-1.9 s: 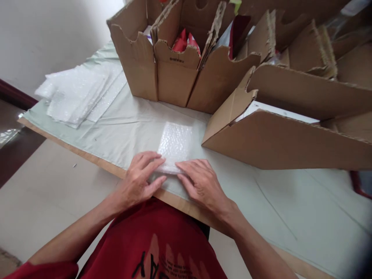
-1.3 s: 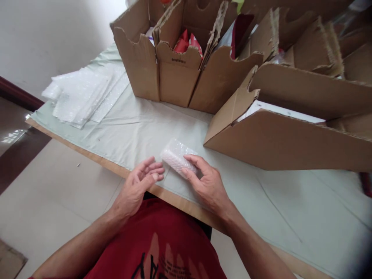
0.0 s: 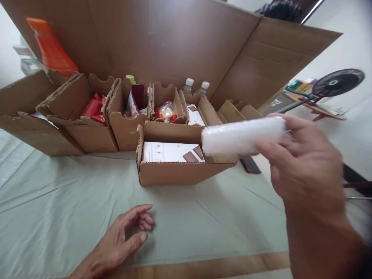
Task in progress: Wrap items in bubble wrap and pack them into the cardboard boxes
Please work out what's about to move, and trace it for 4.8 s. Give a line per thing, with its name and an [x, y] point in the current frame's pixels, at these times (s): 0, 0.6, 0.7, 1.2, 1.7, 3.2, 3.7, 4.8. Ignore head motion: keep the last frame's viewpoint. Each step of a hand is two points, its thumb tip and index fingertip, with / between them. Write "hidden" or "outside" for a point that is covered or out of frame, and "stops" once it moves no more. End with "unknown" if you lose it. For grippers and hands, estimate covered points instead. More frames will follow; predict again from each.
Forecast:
bubble wrap sheet: [243, 138] [216, 150] [208, 149] [209, 156] [209, 156] [209, 156] [209, 156] hidden
cardboard bin with white carton: [183, 157] [183, 157] [183, 157] [183, 157] [182, 162] [265, 191] [259, 168] [259, 135]
left hand: [145, 234]/[153, 209] [147, 242]/[157, 221] [147, 243]/[157, 221] [142, 234]/[151, 221] [160, 193]/[147, 160] [207, 215]/[211, 183] [210, 220]/[216, 185] [208, 218]/[215, 200]
right hand: [248, 143]/[262, 119] [220, 145]/[219, 144] [210, 149]/[212, 151] [224, 146]/[217, 141] [204, 180]/[206, 173] [236, 219]/[272, 210] [229, 198]/[266, 191] [214, 168]/[213, 160]

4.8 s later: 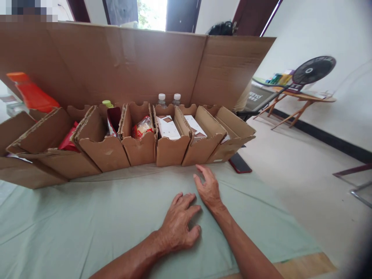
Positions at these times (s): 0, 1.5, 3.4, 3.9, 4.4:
cardboard bin with white carton: [171, 138] [212, 205] [136, 164] stops
left hand: [195, 231]/[201, 209] [164, 221]/[155, 189] outside outside outside
right hand: [196, 174]/[194, 165] [227, 246]/[232, 233] unknown

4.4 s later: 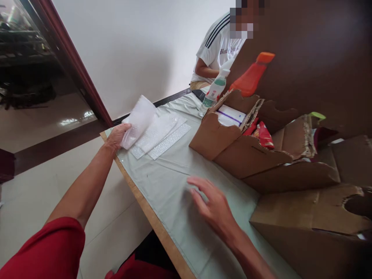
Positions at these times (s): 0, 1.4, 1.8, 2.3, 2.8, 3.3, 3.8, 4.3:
bubble wrap sheet: [138, 124] [176, 182] [184, 194] [194, 209] outside [221, 250] [230, 238] [221, 224]
bubble wrap sheet: [137, 121] [132, 120] [150, 129] [148, 134] stops
left hand: [134, 124]/[133, 127] [131, 123]/[128, 122] [162, 149]/[161, 141] [171, 206]/[161, 184] [210, 224]/[196, 190] [219, 197]/[226, 179] outside/[219, 266] [203, 247]/[213, 226]
right hand: [194, 190]/[186, 183] [193, 205]/[185, 203] [202, 222]/[193, 219] [222, 239]/[215, 235] outside outside outside outside/[210, 261]

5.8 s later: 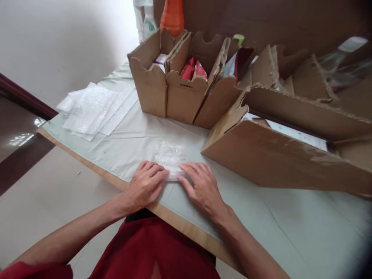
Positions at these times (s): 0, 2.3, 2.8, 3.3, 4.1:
bubble wrap sheet: [171, 162] hidden [169, 187] [139, 139] [135, 141]
bubble wrap sheet: [90, 109] [90, 109] [90, 109] [90, 109] [87, 100]
left hand: [162, 178]/[170, 172] [166, 182]/[189, 160] [151, 191]/[163, 166] [123, 148]/[124, 137] [84, 111]/[91, 111]

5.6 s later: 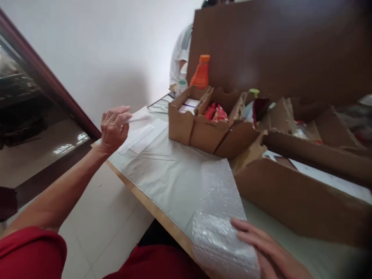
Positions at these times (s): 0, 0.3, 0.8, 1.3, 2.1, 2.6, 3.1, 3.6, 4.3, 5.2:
bubble wrap sheet: [137, 118] [143, 147] stops
long bubble wrap sheet: [222, 221] [222, 220] [199, 223] [191, 198] [197, 185] [199, 183] [200, 185] [201, 195] [202, 204] [225, 236]
left hand: [127, 123]/[131, 119] [161, 183]/[164, 171] [194, 190]/[198, 181] [193, 178]/[201, 169] [178, 195]/[182, 185] [178, 193]/[183, 182] [183, 200]/[189, 196] [183, 208]/[192, 202] [189, 202]/[194, 194] [221, 239]/[216, 222]
right hand: [254, 246]/[237, 236] [248, 238]/[235, 234] [238, 271]/[228, 232] [190, 269]/[187, 238] [217, 240]/[216, 220] [199, 220]/[194, 211] [209, 214]/[202, 205] [208, 218]/[201, 209] [210, 224]/[206, 211] [251, 257]/[244, 242]

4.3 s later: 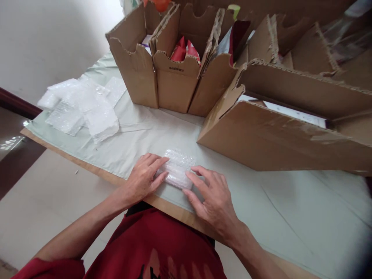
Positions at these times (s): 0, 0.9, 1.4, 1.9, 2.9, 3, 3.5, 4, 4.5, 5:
cardboard bin with white carton: [279, 126] [279, 126] [279, 126] [279, 126] [279, 126] [280, 134] [201, 128] [227, 169] [329, 201] [362, 186]
long bubble wrap sheet: [178, 169] [200, 196] outside [357, 142] hidden hidden [282, 161] [282, 161] hidden hidden
left hand: [164, 170]/[169, 161] [194, 201]/[191, 183] [196, 201]/[198, 191] [197, 208]/[205, 201] [234, 149]/[216, 113] [245, 147]/[226, 112] [189, 154]/[168, 122] [192, 183]/[181, 161] [260, 173]/[258, 152] [315, 231]/[291, 170]
right hand: [186, 186]/[182, 175] [222, 208]/[216, 196] outside [368, 130]/outside [351, 193]/[343, 170] [326, 184]/[325, 163] [281, 184]/[286, 156] [284, 239]/[322, 222] [354, 263]/outside [328, 233]/outside

